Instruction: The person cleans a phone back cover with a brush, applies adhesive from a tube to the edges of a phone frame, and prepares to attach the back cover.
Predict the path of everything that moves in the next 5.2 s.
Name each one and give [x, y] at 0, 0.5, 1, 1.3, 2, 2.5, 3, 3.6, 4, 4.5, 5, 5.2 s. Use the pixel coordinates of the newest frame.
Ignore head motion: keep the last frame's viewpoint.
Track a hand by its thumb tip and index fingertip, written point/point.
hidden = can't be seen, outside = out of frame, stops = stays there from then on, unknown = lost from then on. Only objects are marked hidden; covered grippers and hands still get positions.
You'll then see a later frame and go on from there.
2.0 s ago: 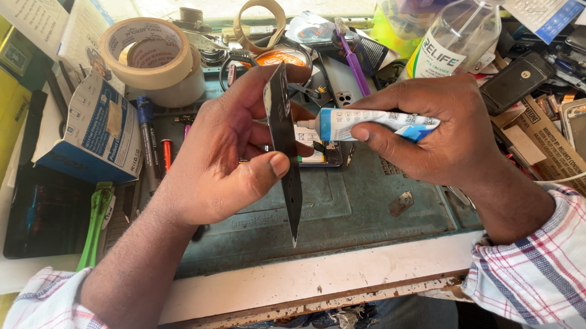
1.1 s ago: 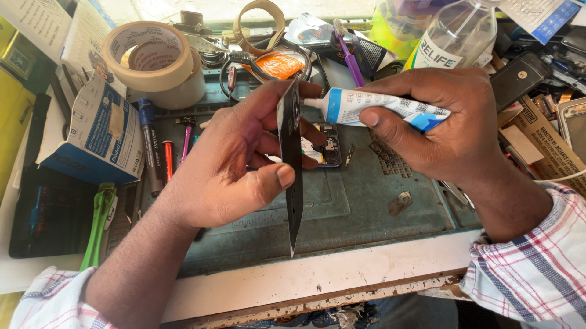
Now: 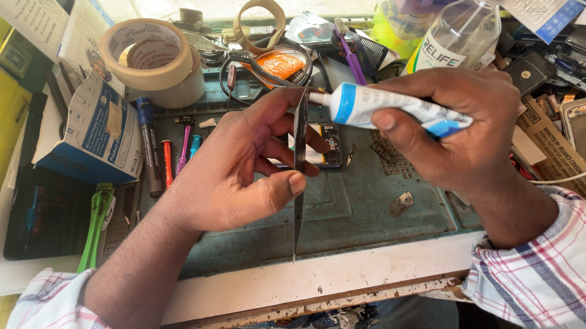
pink and blue phone back cover: [299, 169] [301, 169] [298, 170] [296, 169] [302, 169] [294, 158] [290, 153] [282, 144] [300, 183] [316, 217] [302, 214] [302, 214]
white and blue adhesive tube: [392, 109] [398, 119] [388, 111] [385, 114] [397, 128] [387, 157] [381, 171] [375, 186] [475, 56] [417, 100] [346, 126] [333, 116]
left hand: [309, 181]/[317, 97] [307, 183]/[315, 95] [307, 180]/[316, 95] [305, 177]/[316, 94] [310, 180]/[314, 90] [310, 164]/[309, 77] [305, 154]/[307, 71] [278, 146]/[296, 61] [303, 230]/[327, 130] [333, 248]/[349, 179] [333, 148]/[325, 136] [316, 133]/[305, 126]
right hand: [379, 117]/[383, 94] [380, 125]/[382, 96] [374, 122]/[376, 98] [372, 122]/[375, 98] [382, 133]/[380, 100] [370, 167]/[367, 132] [367, 182]/[359, 151] [369, 199]/[358, 172] [472, 73]/[459, 40] [413, 108]/[401, 86] [347, 156]/[335, 106] [342, 167]/[333, 109]

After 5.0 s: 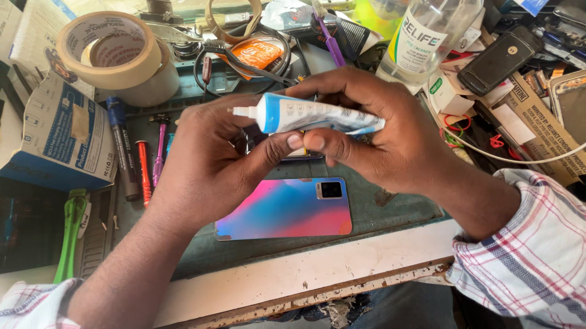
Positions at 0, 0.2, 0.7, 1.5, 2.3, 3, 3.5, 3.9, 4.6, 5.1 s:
white and blue adhesive tube: [313, 115] [298, 106] [192, 67] [279, 132] [181, 70] [169, 101] [173, 104] [167, 97] [266, 135] [263, 133]
small white tube cap: [451, 186] [451, 186] [451, 186] hidden [326, 93] [370, 151] [382, 134] [382, 134] [310, 149] [339, 100]
left hand: [301, 139]/[295, 127] [282, 125]/[271, 118] [203, 57]/[193, 51] [275, 151]/[264, 125] [180, 62]/[161, 41] [175, 124]/[165, 106] [176, 134]/[164, 111] [175, 128]/[148, 106] [299, 164]/[303, 143] [300, 152]/[274, 132]
right hand: [314, 147]/[302, 94] [310, 159]/[299, 98] [357, 104]/[356, 96] [468, 179]/[464, 152] [338, 91]/[338, 76] [379, 159]/[362, 143] [403, 110]/[402, 101] [379, 113]/[373, 103] [318, 155]/[321, 128] [342, 106]/[342, 90]

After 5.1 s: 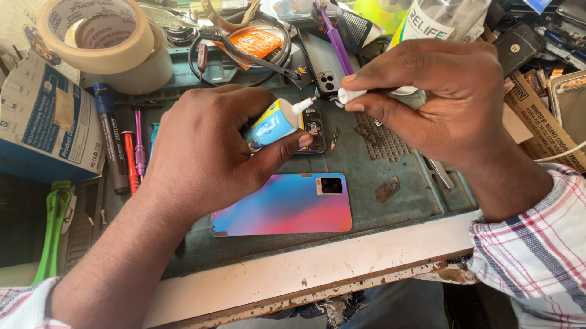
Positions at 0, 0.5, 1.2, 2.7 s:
white and blue adhesive tube: [268, 127] [272, 134] [273, 136] [180, 98]
small white tube cap: [351, 94] [343, 106] [341, 112] hidden
left hand: [306, 147]/[279, 126] [305, 151]/[267, 140] [303, 155]/[269, 141] [199, 122]/[153, 105]
right hand: [351, 101]/[353, 84] [343, 112]/[342, 95] [341, 121]/[339, 102] [324, 152]/[325, 135]

